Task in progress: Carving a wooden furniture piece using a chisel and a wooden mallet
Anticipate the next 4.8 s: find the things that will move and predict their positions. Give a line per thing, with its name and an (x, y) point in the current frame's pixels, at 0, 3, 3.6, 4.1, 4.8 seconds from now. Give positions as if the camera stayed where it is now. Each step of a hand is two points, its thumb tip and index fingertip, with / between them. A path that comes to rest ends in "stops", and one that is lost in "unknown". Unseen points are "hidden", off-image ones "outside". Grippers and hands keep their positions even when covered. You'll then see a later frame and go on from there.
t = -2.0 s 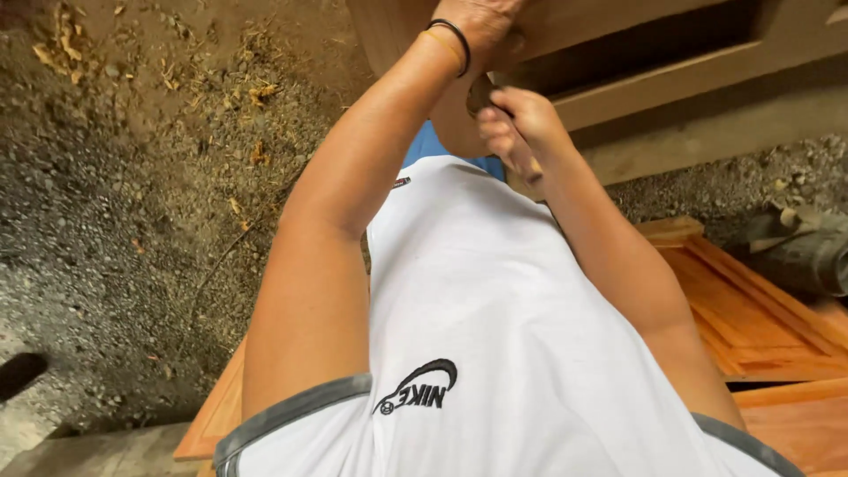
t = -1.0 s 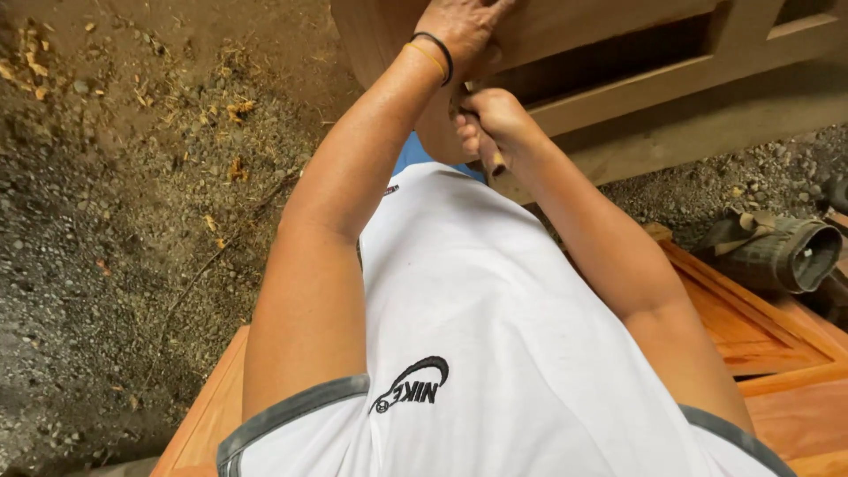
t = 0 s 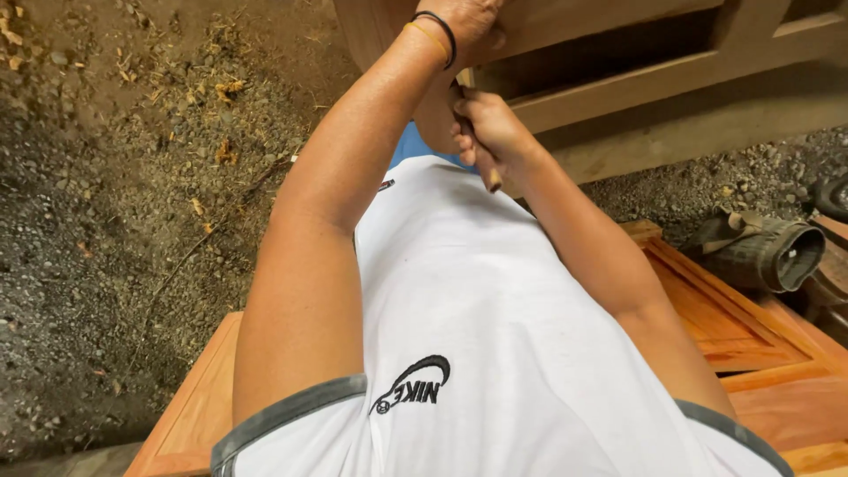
brown cylindrical sanding stick: (476, 143) (485, 160) (488, 148) (495, 127) (503, 125)
left hand: (488, 33)/(499, 16) (500, 45)/(500, 11) (491, 33)/(504, 1) (491, 30)/outside (496, 24)/outside
right hand: (455, 117)/(454, 114) (463, 140)/(459, 148) (467, 123)/(471, 122) (471, 102)/(477, 101) (480, 98)/(482, 101)

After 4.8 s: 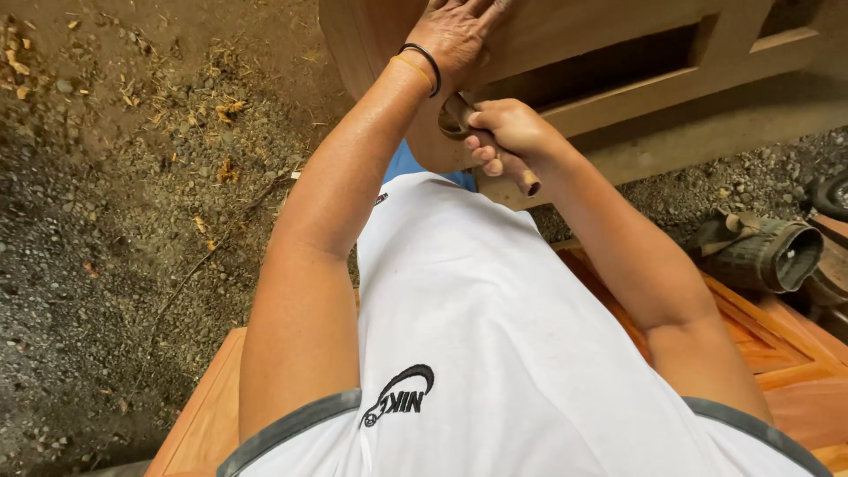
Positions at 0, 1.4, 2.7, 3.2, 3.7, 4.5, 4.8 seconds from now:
brown cylindrical sanding stick: (493, 146) (468, 172) (498, 183) (489, 179) (471, 170) (492, 147) (494, 150)
right hand: (470, 121)/(473, 124) (451, 144)/(442, 148) (470, 165)/(455, 141) (460, 162)/(456, 164) (452, 153)/(446, 165) (463, 125)/(466, 134) (464, 126)/(465, 132)

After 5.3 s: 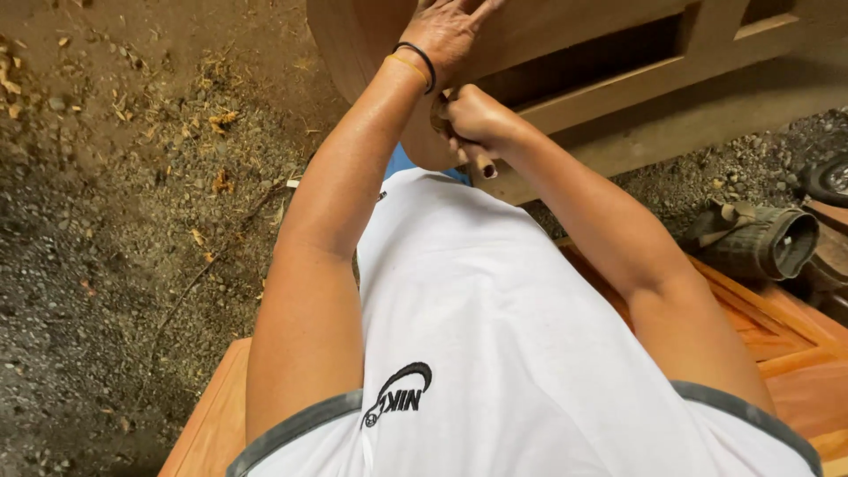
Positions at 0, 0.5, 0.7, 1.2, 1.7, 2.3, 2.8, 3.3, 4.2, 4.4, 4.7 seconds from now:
brown cylindrical sanding stick: (466, 139) (467, 155) (467, 156) (456, 154) (472, 173) (474, 178) (489, 177) (603, 172) (537, 179) (506, 173) (477, 161)
left hand: (473, 41)/(504, 2) (479, 36)/outside (477, 30)/outside (477, 36)/outside (477, 35)/(503, 5) (469, 28)/(493, 7) (469, 35)/(486, 20) unknown
right hand: (444, 116)/(452, 130) (449, 130)/(452, 147) (444, 126)/(448, 144) (448, 133)/(445, 147) (451, 144)/(451, 156) (456, 153)/(456, 158) (457, 150)/(457, 149) (587, 167)/(565, 145) (529, 169)/(512, 140) (501, 162)/(487, 124) (468, 149)/(453, 148)

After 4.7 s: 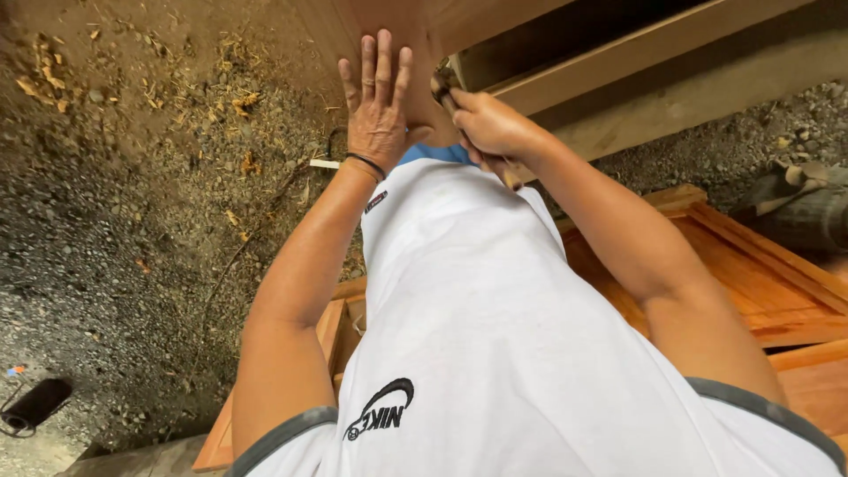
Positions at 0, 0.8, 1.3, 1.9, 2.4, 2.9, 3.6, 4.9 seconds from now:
brown cylindrical sanding stick: (477, 136) (465, 146) (468, 125) (475, 111) (472, 107) (478, 120) (465, 112) (466, 151)
right hand: (466, 124)/(450, 124) (448, 116)/(437, 96) (447, 94)/(448, 91) (453, 81)/(453, 80) (451, 92)/(453, 93) (452, 99)/(449, 103) (444, 91)/(442, 94) (450, 124)/(446, 133)

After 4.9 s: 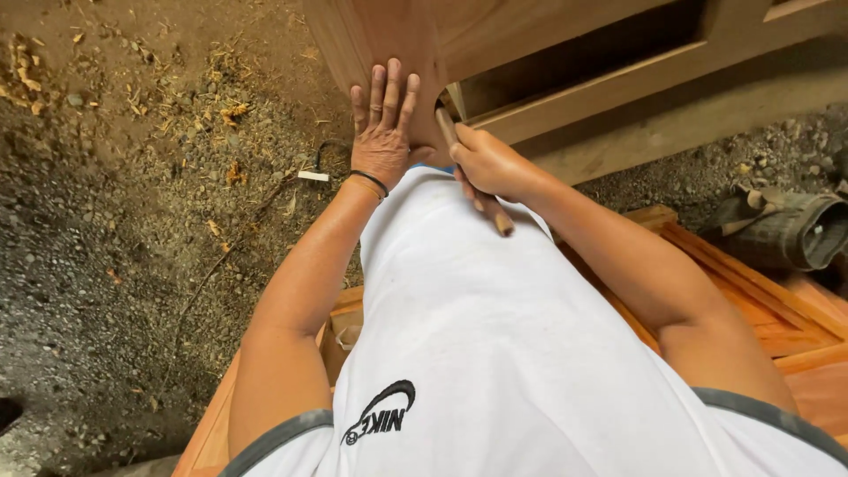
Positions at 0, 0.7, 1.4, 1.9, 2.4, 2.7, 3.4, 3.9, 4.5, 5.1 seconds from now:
brown cylindrical sanding stick: (473, 172) (483, 163) (485, 161) (529, 151) (493, 169) (489, 161) (482, 170) (479, 142) (477, 132) (477, 146)
left hand: (434, 155)/(415, 80) (435, 156)/(415, 80) (436, 157)/(418, 82) (443, 141)/(449, 131) (441, 166)/(422, 131) (440, 167)/(421, 130) (441, 166)/(422, 133) (436, 164)/(420, 133) (436, 164)/(418, 133) (433, 153)/(427, 89)
right hand: (458, 146)/(454, 155) (465, 143)/(463, 155) (469, 141)/(472, 155) (510, 131)/(495, 132) (470, 157)/(453, 133) (463, 151)/(454, 136) (452, 140)/(453, 150) (458, 122)/(457, 136) (456, 113)/(456, 126) (455, 121)/(449, 138)

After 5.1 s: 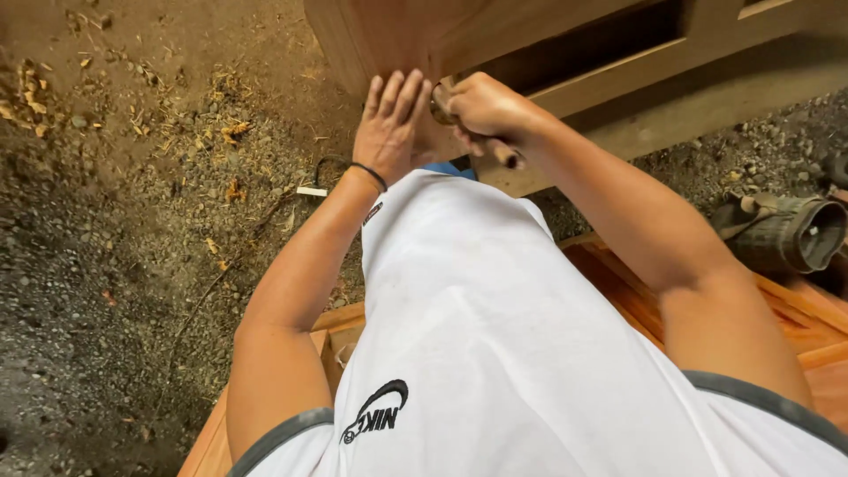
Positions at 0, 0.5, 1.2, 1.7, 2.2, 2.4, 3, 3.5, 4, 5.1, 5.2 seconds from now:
brown cylindrical sanding stick: (478, 129) (476, 123) (470, 143) (460, 147) (473, 158) (476, 155) (476, 155) (473, 145) (558, 148) (595, 146) (581, 156)
left hand: (434, 146)/(427, 81) (433, 67)/(437, 31) (439, 67)/(437, 14) (446, 73)/(446, 4) (447, 72)/(447, 2) (444, 66)/(445, 8) (446, 65)/(443, 17) (442, 62)/(439, 23) (441, 67)/(446, 44) (456, 130)/(455, 122) (461, 97)/(455, 88)
right hand: (455, 105)/(450, 121) (458, 106)/(453, 110) (457, 120)/(454, 139) (449, 125)/(444, 138) (455, 133)/(453, 147) (459, 134)/(457, 144) (459, 136)/(454, 146) (457, 126)/(456, 138) (532, 135)/(517, 125) (594, 133)/(577, 102) (579, 143)/(561, 114)

